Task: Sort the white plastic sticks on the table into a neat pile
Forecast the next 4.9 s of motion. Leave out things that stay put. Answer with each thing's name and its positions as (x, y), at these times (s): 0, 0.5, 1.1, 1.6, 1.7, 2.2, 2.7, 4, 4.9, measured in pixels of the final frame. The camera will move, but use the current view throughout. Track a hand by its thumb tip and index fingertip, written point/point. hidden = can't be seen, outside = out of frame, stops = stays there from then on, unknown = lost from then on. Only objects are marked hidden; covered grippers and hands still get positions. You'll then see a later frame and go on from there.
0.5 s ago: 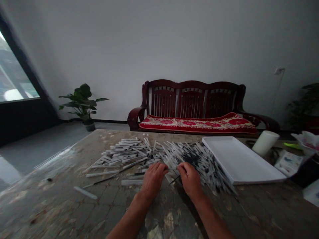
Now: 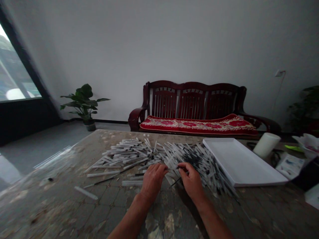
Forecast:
pile of white and black plastic sticks: (195, 161) (195, 161) (195, 161) (195, 161) (195, 161) (195, 161) (195, 161) (189, 159) (188, 163)
translucent white plastic tube: hidden hidden (168, 175) (165, 170) (167, 172) (165, 169) (157, 159) hidden hidden
left hand: (167, 170)/(167, 171) (168, 171)/(168, 172) (166, 171)/(169, 171) (164, 160)/(162, 160) (164, 161)/(161, 162) (163, 162)/(160, 162) (158, 154)/(158, 154) (141, 173)/(142, 176) (163, 184)/(165, 168)
right hand: (180, 168)/(178, 165) (179, 167)/(178, 171) (182, 168)/(179, 167) (180, 166)/(176, 170) (175, 168)/(172, 178) (168, 174)/(165, 177) (175, 171)/(173, 167) (170, 165)/(165, 166) (203, 169)/(205, 160)

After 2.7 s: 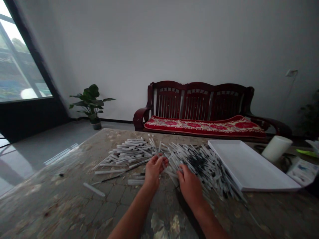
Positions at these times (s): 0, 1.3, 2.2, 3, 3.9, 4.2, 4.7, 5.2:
pile of white and black plastic sticks: (199, 163) (195, 161) (193, 164) (190, 160) (186, 159) (183, 159) (184, 155) (184, 156)
left hand: (163, 155)/(163, 154) (146, 173)/(147, 175) (167, 184)/(170, 168) (217, 224)/(219, 194) (174, 186)/(181, 180) outside/(223, 222) (186, 184)/(194, 184) (197, 188)/(199, 188)
right hand: (179, 171)/(177, 168) (175, 166)/(169, 167) (208, 171)/(210, 162) (211, 169)/(213, 162) (208, 177)/(208, 167) (217, 190)/(217, 181) (212, 176)/(209, 168) (216, 179)/(212, 172)

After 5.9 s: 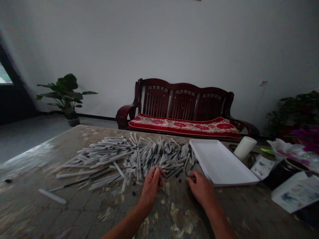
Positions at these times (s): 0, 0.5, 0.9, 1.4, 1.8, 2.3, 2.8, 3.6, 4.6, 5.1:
translucent white pen barrel: (161, 177) (168, 175) (162, 171) (160, 167) (165, 169) (168, 173) (162, 170) (162, 171) (163, 172) (163, 169)
thin black pen refill: (188, 176) (190, 177) (188, 176) (177, 171) (176, 174) (175, 175) hidden hidden hidden hidden
left hand: (160, 168)/(164, 176) (170, 180)/(172, 181) (163, 172)/(167, 170) (158, 169)/(162, 165) (158, 172)/(164, 167) (168, 182)/(172, 181) (164, 168)/(162, 173) (165, 169)/(163, 173) (167, 170)/(165, 171) (166, 167)/(164, 168)
right hand: (189, 177)/(189, 179) (195, 181)/(194, 182) (194, 181)/(192, 183) (186, 174)/(181, 174) (184, 176)/(178, 177) (179, 177)/(175, 177) (187, 172)/(182, 163) (181, 181)/(177, 179) (178, 174)/(178, 172) (175, 171)/(175, 169)

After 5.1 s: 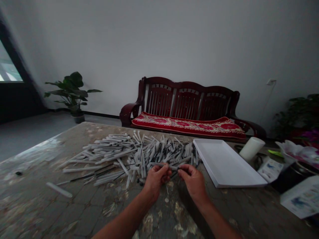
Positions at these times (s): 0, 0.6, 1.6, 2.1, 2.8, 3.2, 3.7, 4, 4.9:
translucent white pen barrel: (167, 167) (162, 162) (163, 164) (164, 166) (164, 166) (164, 165) (172, 162) (172, 161) (164, 165)
left hand: (170, 165)/(168, 166) (166, 160)/(164, 163) (168, 162)/(166, 166) (169, 163)/(166, 167) (171, 165)/(168, 167) (168, 163)/(166, 168) (162, 167)/(163, 165) (135, 168)/(138, 168) (152, 156)/(151, 159)
right hand: (179, 170)/(179, 168) (175, 161)/(173, 169) (175, 165)/(175, 170) (175, 167)/(175, 176) (176, 167)/(175, 180) (174, 169)/(175, 178) (177, 167)/(173, 172) (176, 167)/(173, 171) (173, 174)/(169, 170)

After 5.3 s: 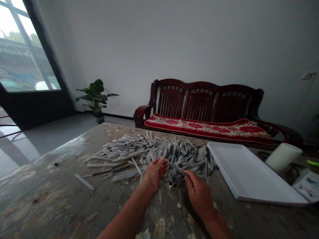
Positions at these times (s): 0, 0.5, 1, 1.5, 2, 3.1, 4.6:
translucent white pen barrel: (176, 168) (177, 168) (177, 170) (228, 168) (233, 183) hidden hidden
translucent white pen barrel: hidden hidden hidden hidden hidden (193, 184) (183, 176)
left hand: (166, 157)/(163, 160) (170, 159)/(166, 161) (171, 159)/(167, 160) (174, 167)/(175, 168) (176, 173)/(178, 173) (178, 178)/(179, 181) (173, 164)/(175, 166)
right hand: (186, 177)/(182, 172) (187, 178)/(182, 173) (183, 178)/(178, 181) (234, 175)/(230, 177) (236, 185)/(232, 185) (212, 178)/(210, 174) (196, 184)/(192, 185)

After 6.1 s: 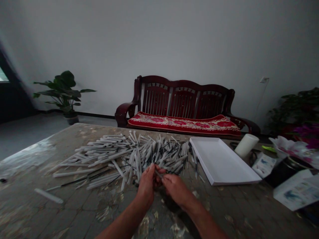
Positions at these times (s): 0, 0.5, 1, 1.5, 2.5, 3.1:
translucent white pen barrel: (159, 173) (160, 164) (159, 167) (154, 163) (154, 161) (157, 163)
thin black pen refill: hidden hidden (194, 162) (193, 162) (180, 167) (176, 169)
left hand: (156, 161)/(157, 168) (159, 162)/(158, 161) (155, 161)/(155, 162) (150, 161)/(151, 163) (150, 159)/(149, 161) (153, 159)/(152, 162)
right hand: (161, 178)/(161, 187) (169, 172)/(165, 168) (195, 169)/(195, 165) (195, 164)/(191, 161) (189, 168)/(183, 167) (187, 169)/(180, 169)

